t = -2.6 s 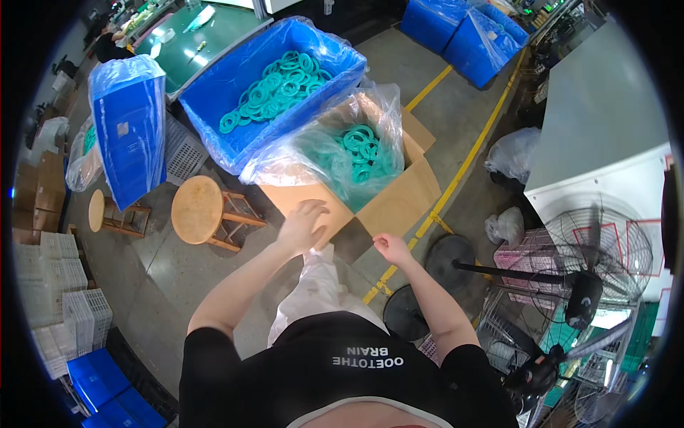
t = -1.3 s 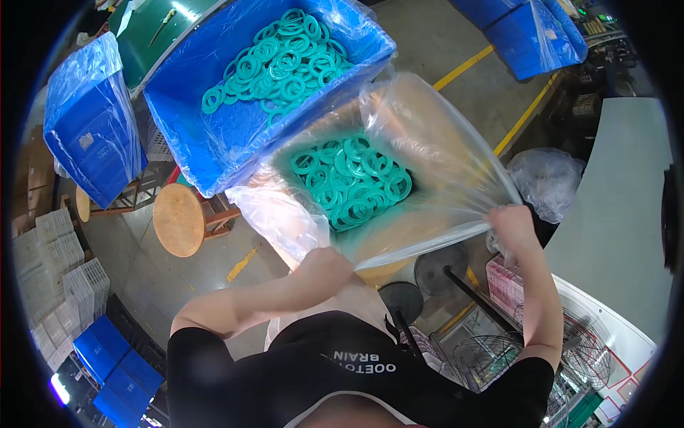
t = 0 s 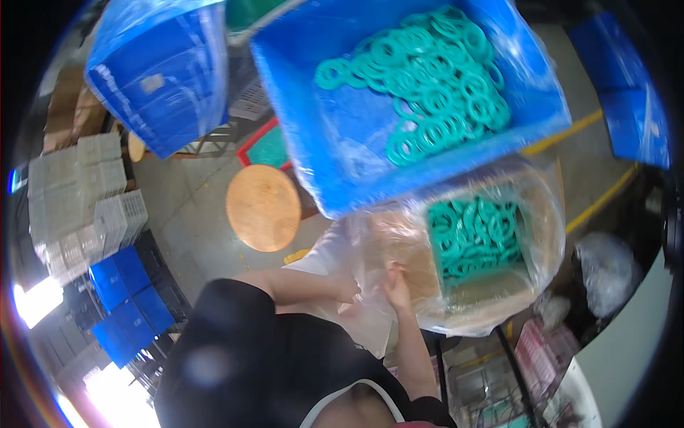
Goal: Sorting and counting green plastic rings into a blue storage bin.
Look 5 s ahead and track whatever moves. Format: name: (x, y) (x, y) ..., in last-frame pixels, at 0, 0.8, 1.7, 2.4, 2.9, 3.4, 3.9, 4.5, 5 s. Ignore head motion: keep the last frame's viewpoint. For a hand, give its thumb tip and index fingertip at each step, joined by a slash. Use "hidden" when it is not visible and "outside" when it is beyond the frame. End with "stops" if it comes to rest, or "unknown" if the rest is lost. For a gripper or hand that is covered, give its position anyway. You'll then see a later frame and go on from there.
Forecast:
clear plastic box liner: (460, 251) (474, 241) (434, 244) stops
bunch of green plastic rings: hidden hidden hidden hidden hidden hidden (359, 127) (339, 119) (364, 116)
left hand: (349, 301)/(355, 294) (280, 167)/(286, 158) outside outside outside outside outside outside (250, 128)/(260, 122)
right hand: (385, 282)/(392, 269) (405, 219)/(409, 213) (461, 26)/(474, 26) (385, 52)/(403, 54) (482, 83)/(490, 95) (352, 111)/(372, 118) (367, 129)/(385, 110) (338, 120)/(367, 104) (348, 119)/(366, 113)

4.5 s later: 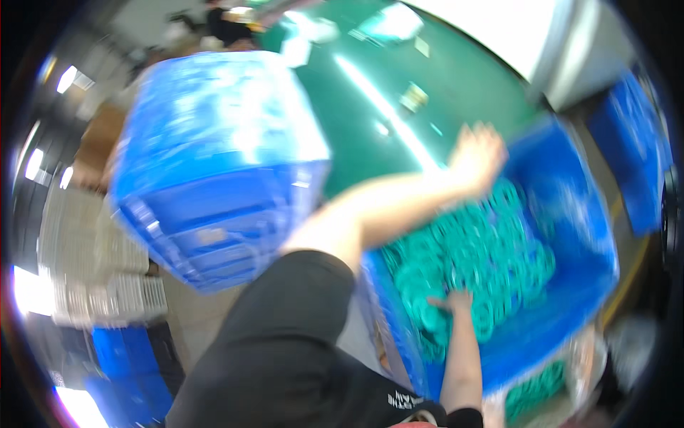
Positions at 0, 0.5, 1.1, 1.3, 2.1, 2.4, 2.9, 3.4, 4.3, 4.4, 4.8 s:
bunch of green plastic rings: (425, 300) (454, 302) (499, 332) (482, 353) (447, 389) (432, 390) (409, 409) (400, 407) (430, 412) (416, 406) (403, 394)
left hand: (497, 166)/(496, 147) (365, 338)/(376, 331) (391, 354)/(411, 334) (448, 358)/(459, 333) (418, 363)/(433, 351) (410, 369)/(426, 357) (398, 371)/(397, 385) (393, 384)/(385, 387) (408, 398)/(414, 391) (402, 391)/(408, 379) (401, 363)/(407, 352)
right hand: (428, 304)/(452, 283) (439, 306)/(453, 295) (511, 340)/(515, 333) (494, 357)/(500, 346) (456, 392)/(466, 385) (452, 401)/(462, 393) (418, 413)/(436, 403) (400, 409)/(424, 397) (429, 418)/(447, 410) (411, 410)/(434, 400) (398, 405)/(424, 389)

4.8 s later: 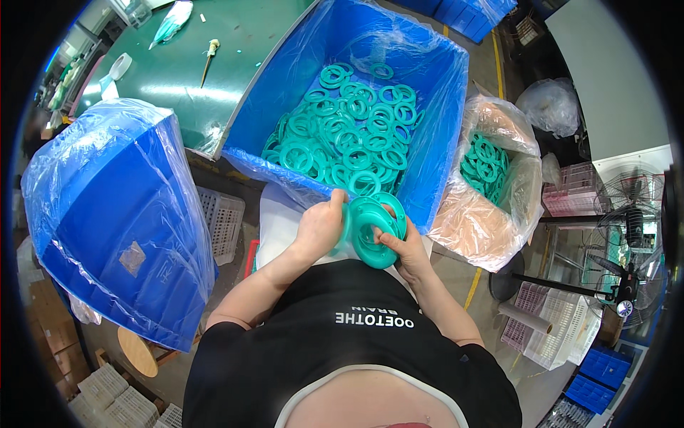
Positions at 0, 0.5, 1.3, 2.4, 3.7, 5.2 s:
bunch of green plastic rings: (376, 229) (374, 237) (388, 228) (406, 215) (444, 203) (459, 199)
left hand: (347, 213)/(340, 199) (367, 212)/(362, 196) (355, 228)/(366, 229) (357, 213)/(357, 208) (342, 185)/(347, 196) (346, 183)/(347, 198)
right hand: (381, 234)/(385, 209) (384, 236)/(386, 213) (386, 240)/(404, 215) (418, 210)/(417, 205) (457, 205)/(450, 205) (483, 197)/(475, 194)

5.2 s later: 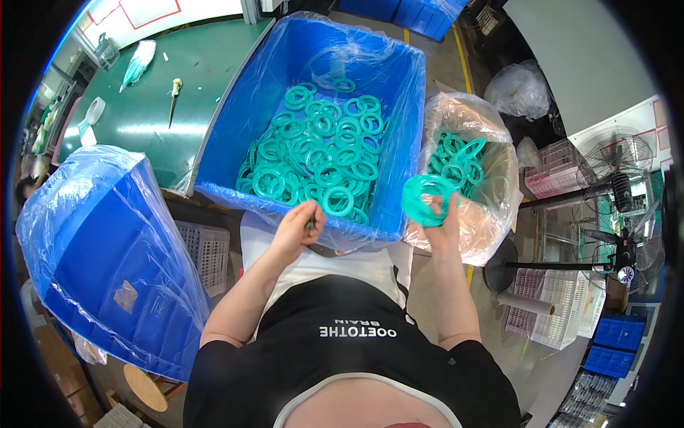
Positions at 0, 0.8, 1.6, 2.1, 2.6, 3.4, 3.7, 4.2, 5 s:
bunch of green plastic rings: (429, 200) (357, 230) (358, 225) (359, 223) (388, 213) (361, 225) (355, 229) (403, 210) (347, 240)
left hand: (311, 202)/(314, 217) (323, 226)/(328, 237) (325, 226)/(330, 234) (325, 216)/(318, 218) (327, 211)/(335, 222) (328, 230)/(334, 240) (322, 226)/(319, 231) (335, 220)/(344, 225) (328, 235)/(326, 234)
right hand: (453, 194)/(443, 193) (372, 214)/(366, 205) (362, 236)/(371, 216) (364, 236)/(374, 215) (406, 209)/(401, 212) (370, 229)/(376, 209) (358, 236)/(371, 212) (425, 204)/(418, 216) (361, 231)/(353, 234)

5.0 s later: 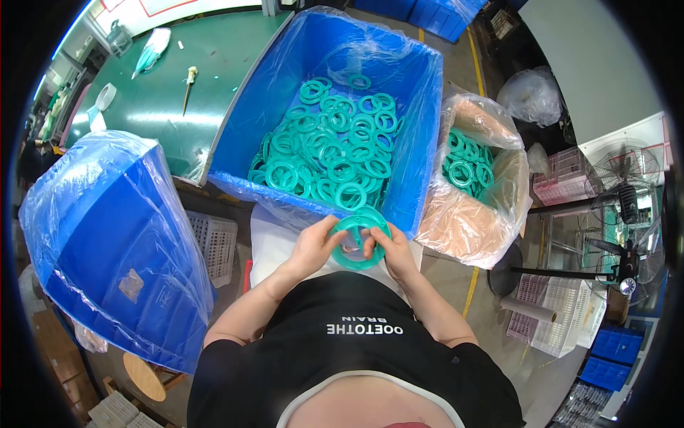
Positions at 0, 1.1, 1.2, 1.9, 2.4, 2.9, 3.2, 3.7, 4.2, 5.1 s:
bunch of green plastic rings: (360, 238) (377, 232) (372, 233) (463, 171) hidden hidden hidden hidden hidden hidden
bunch of green plastic rings: hidden hidden hidden hidden (348, 194) (299, 187) (303, 190) (302, 185) (305, 186) (334, 162)
left hand: (342, 232)/(340, 231) (356, 233)/(366, 241) (351, 233)/(358, 241) (279, 183)/(285, 183) (196, 131)/(199, 137) (198, 133)/(202, 137) (198, 133)/(202, 137) (199, 133)/(202, 136) (199, 132)/(201, 136) (203, 130)/(205, 131)
right hand: (375, 229)/(366, 232) (409, 208)/(391, 227) (405, 212)/(386, 230) (479, 184)/(464, 170) (331, 183)/(336, 172) (301, 189)/(298, 165) (312, 190)/(307, 168) (309, 180)/(307, 151) (308, 185)/(300, 166) (337, 159)/(341, 148)

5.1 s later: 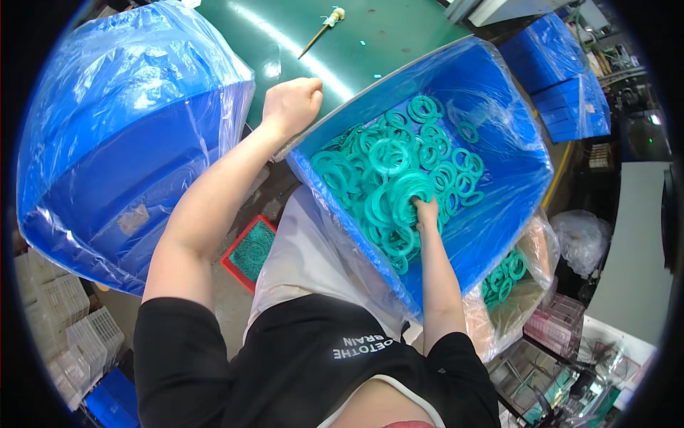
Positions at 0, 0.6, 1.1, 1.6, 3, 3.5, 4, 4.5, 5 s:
bunch of green plastic rings: (404, 197) (448, 243) (434, 244) (441, 306) (405, 323) (463, 328) (402, 336) (417, 333) (417, 351)
green plastic ring: hidden (420, 239) (395, 245) (403, 272) (384, 305) hidden hidden hidden hidden
green plastic ring: hidden hidden hidden hidden hidden hidden (394, 320) (397, 289) (370, 330)
left hand: (316, 91)/(316, 93) (249, 238)/(251, 240) (341, 269)/(341, 247) (368, 273)/(395, 279) (398, 291)/(402, 284) (427, 296)/(429, 302) (394, 324)/(386, 320) (377, 298)/(377, 292) (401, 319)/(380, 313)
right hand: (410, 197)/(419, 188) (454, 247)/(449, 240) (438, 245)/(436, 241) (433, 295)/(438, 281) (410, 314)/(419, 300) (466, 324)/(467, 318) (402, 324)/(402, 306) (401, 320)/(405, 310) (410, 335)/(409, 321)

